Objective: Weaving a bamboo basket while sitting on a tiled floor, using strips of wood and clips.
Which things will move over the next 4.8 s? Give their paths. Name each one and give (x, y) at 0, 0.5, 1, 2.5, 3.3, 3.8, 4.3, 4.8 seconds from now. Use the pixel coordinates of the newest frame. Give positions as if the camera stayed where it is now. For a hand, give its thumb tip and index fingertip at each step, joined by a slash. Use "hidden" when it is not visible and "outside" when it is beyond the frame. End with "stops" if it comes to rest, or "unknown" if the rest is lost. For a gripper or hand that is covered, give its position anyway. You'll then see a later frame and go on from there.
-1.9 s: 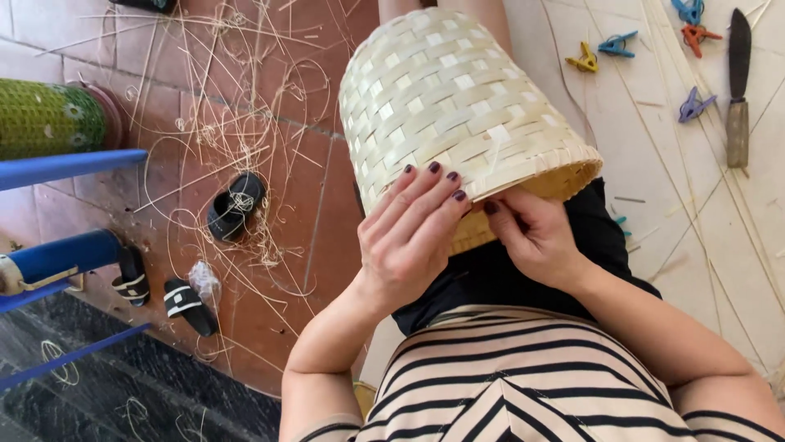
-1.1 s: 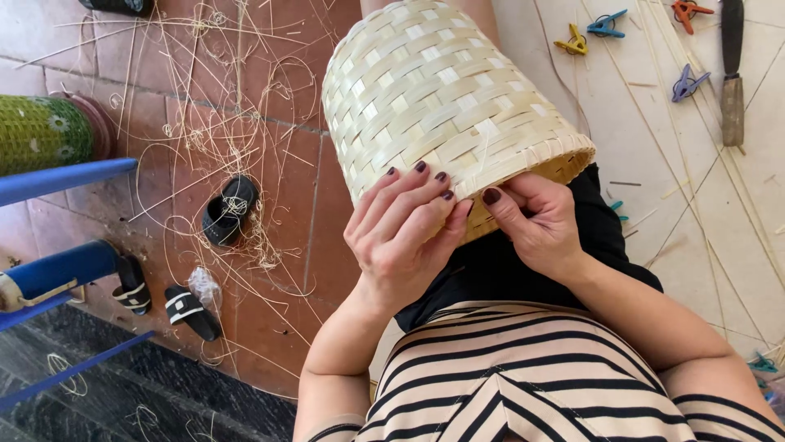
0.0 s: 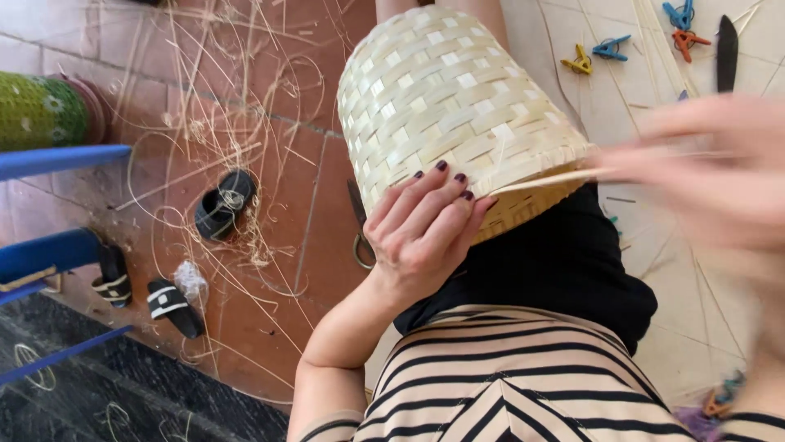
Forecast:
woven bamboo basket: (457, 120) (447, 116) (438, 111) (454, 113) (461, 117) (455, 128) stops
thin bamboo binding strip: (564, 177) (580, 219) (600, 274) (510, 174) (506, 191) (503, 205) (583, 254) (596, 276)
left hand: (484, 196)/(464, 202) (486, 201)/(463, 205) (485, 206)/(463, 207) (482, 205)/(463, 211) (481, 203)/(465, 199) (478, 205)/(472, 194) (485, 206)/(475, 202) (482, 213)/(474, 209)

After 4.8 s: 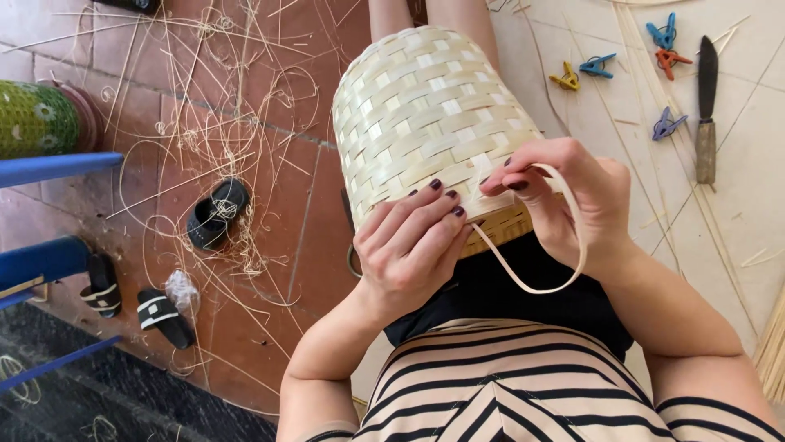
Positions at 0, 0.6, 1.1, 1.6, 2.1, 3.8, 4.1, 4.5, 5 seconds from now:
woven bamboo basket: (439, 135) (440, 135) (456, 157) (442, 158) (447, 154) (442, 152) (433, 144) (433, 136) (434, 137)
thin bamboo binding strip: (572, 280) (536, 285) (459, 248) (503, 287) hidden hidden (546, 316) (523, 286) (467, 273)
left hand: (466, 219)/(458, 216) (461, 215)/(453, 212) (418, 211)/(403, 213) (422, 214)/(405, 213) (424, 218)/(421, 205) (440, 215)/(428, 208) (460, 235)/(448, 224) (465, 236)/(450, 229) (457, 234)/(451, 225)
right hand: (513, 164)/(520, 161) (483, 196)/(471, 184) (454, 212)/(446, 198) (465, 222)/(450, 207) (475, 233)/(467, 205) unknown

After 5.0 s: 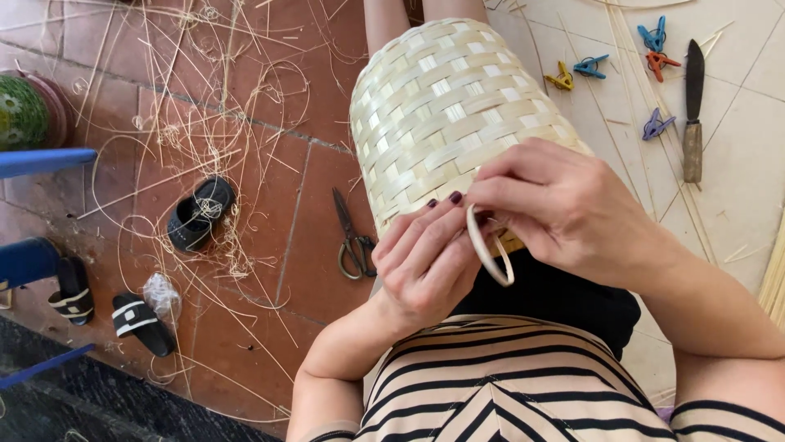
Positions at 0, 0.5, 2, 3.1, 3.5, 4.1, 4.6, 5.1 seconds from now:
woven bamboo basket: (461, 133) (473, 144) (485, 144) (475, 144) (464, 143) (460, 133) (464, 137) (476, 147)
thin bamboo binding strip: (497, 273) (473, 220) hidden (499, 235) (545, 273) (530, 252) (503, 231) (473, 233)
left hand: (482, 233)/(480, 223) (472, 228)/(460, 231) (469, 224)/(465, 213) (477, 224)/(469, 209) (482, 227)/(474, 214) (483, 230)/(472, 215) (483, 229)/(475, 215) (472, 232)/(459, 225)
right hand: (497, 211)/(478, 194) (512, 254)/(512, 228) (567, 304)/(559, 255) (544, 247)/(528, 212) (577, 220)/(550, 201) (526, 186)/(515, 185) (512, 200)/(492, 181) (483, 232)/(473, 223)

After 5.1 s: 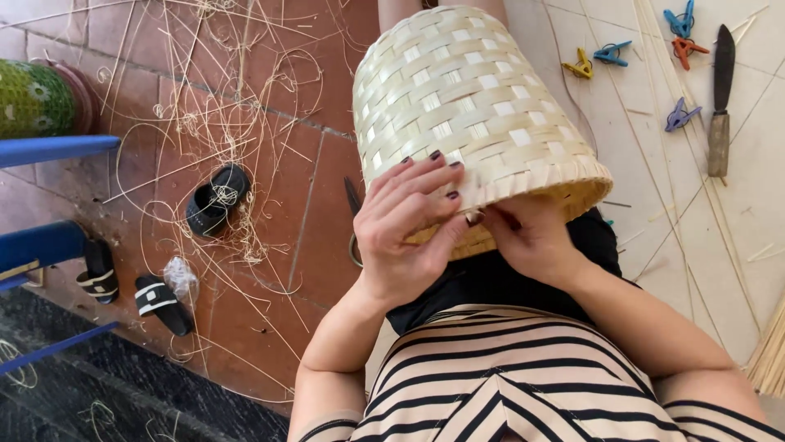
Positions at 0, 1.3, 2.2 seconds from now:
woven bamboo basket: (472, 128) (495, 183) (492, 138)
thin bamboo binding strip: (472, 216) hidden (495, 59)
left hand: (465, 212)/(450, 204) (410, 132)/(449, 74) (410, 8)/outside
right hand: (483, 216)/(473, 207) (511, 154)/(493, 134) (556, 120)/(585, 92)

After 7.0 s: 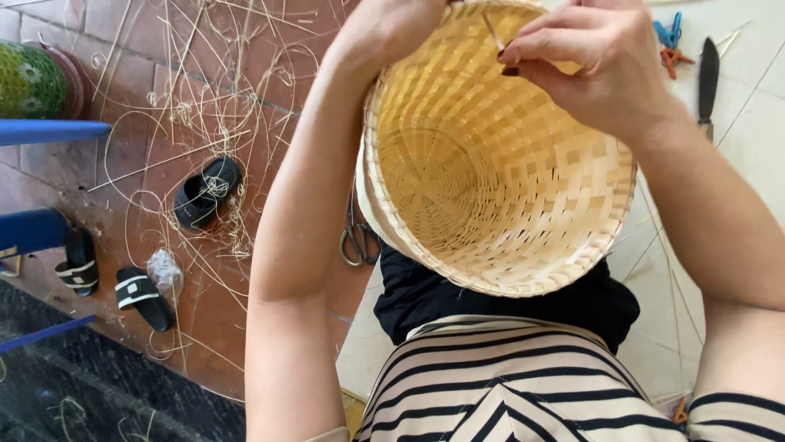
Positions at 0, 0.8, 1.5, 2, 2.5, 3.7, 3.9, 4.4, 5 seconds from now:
woven bamboo basket: (497, 150) (483, 159) (481, 161) (483, 157) (485, 159) (487, 171) (486, 167) (477, 165) (471, 177)
thin bamboo binding strip: (494, 34) (487, 32) (481, 31) (474, 32) (469, 34) hidden hidden (450, 52) (478, 42)
left hand: outside/(443, 7) outside/(474, 8) unknown
right hand: (517, 60)/(514, 52) (508, 3)/outside (493, 11)/(470, 21) (487, 23)/(484, 33) (492, 39)/(496, 31) (449, 44)/(453, 30) (467, 46)/(470, 42) (488, 35)/(493, 32) (501, 46)/(513, 50)

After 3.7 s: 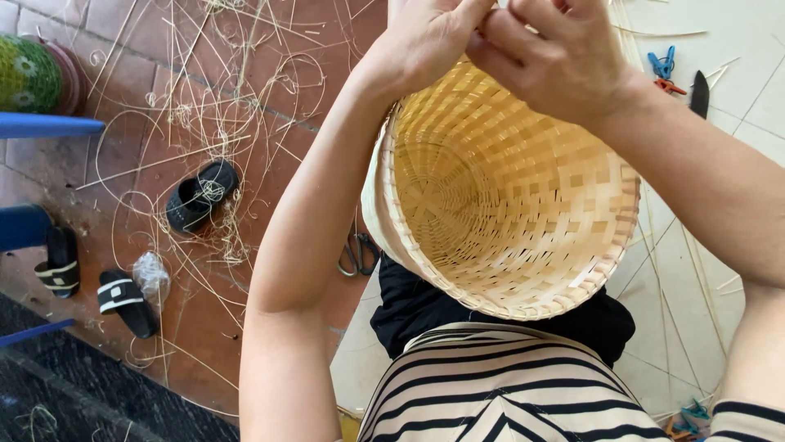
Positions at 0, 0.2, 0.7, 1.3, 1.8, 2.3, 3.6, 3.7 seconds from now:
woven bamboo basket: (500, 178) (500, 175) (492, 172) (490, 183) (488, 222) (483, 242) (645, 120) (645, 118)
thin bamboo binding strip: hidden hidden (476, 58) (504, 50) (492, 82) (494, 115) hidden hidden
left hand: outside/(472, 22) outside/(478, 20) outside/(486, 30) (479, 46)/(480, 41) (464, 75)/(458, 61) (431, 123)/(440, 110) (493, 39)/(487, 24) (500, 39)/(492, 22)
right hand: (476, 50)/(480, 36) (493, 53)/(497, 49) (516, 44)/(521, 41) (527, 55)/(538, 61) (500, 81)/(511, 72) (535, 120)/(534, 103) unknown

